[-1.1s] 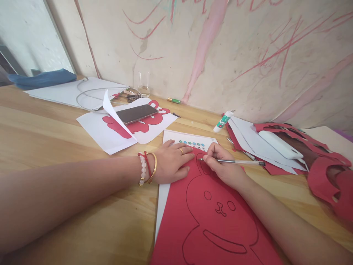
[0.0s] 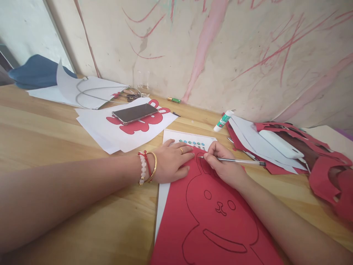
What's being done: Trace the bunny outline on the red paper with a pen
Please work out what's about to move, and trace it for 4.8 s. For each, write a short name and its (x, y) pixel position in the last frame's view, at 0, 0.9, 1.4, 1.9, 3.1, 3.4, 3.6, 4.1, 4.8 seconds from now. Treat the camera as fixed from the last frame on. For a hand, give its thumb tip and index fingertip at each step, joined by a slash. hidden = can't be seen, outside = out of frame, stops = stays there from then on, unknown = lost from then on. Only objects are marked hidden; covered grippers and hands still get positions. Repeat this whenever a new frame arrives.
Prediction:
left hand: (188, 168)/(194, 157) (188, 168)/(193, 157) (188, 168)/(194, 157) (194, 174)/(194, 155) stops

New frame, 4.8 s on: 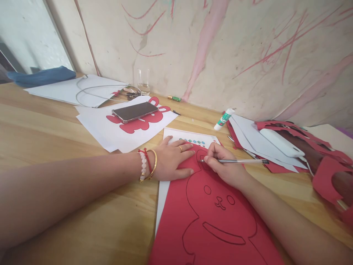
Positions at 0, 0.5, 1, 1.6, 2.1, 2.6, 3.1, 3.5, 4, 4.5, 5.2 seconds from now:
red paper sheet with bunny outline: (214, 211) (214, 211) (214, 211) (214, 211) (208, 203) stops
left hand: (194, 172)/(195, 153) (195, 172)/(195, 153) (194, 172)/(194, 155) (195, 172)/(195, 153) (191, 165)/(193, 157) stops

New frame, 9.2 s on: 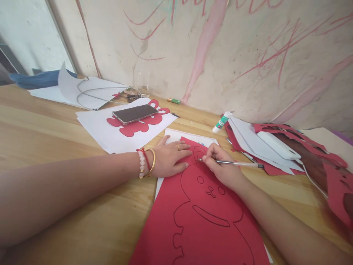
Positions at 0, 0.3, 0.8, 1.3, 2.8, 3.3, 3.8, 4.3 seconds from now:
clear ballpoint pen: (231, 163) (230, 163) (231, 163) (231, 163) (232, 163) (232, 163) (246, 156) (239, 160)
red paper sheet with bunny outline: (204, 198) (204, 198) (204, 198) (204, 198) (204, 198) (204, 198) (205, 198) (217, 195)
left hand: (187, 165)/(191, 156) (187, 165)/(191, 156) (187, 165)/(191, 156) (187, 165)/(191, 156) (187, 165)/(192, 156) (186, 165)/(191, 156) (186, 165)/(191, 156) (191, 173)/(185, 157)
right hand: (204, 156)/(211, 160) (203, 158)/(210, 161) (204, 158)/(210, 162) (203, 159)/(210, 162) (204, 159)/(210, 163) (205, 159)/(210, 163) (216, 149)/(226, 154) (209, 154)/(218, 159)

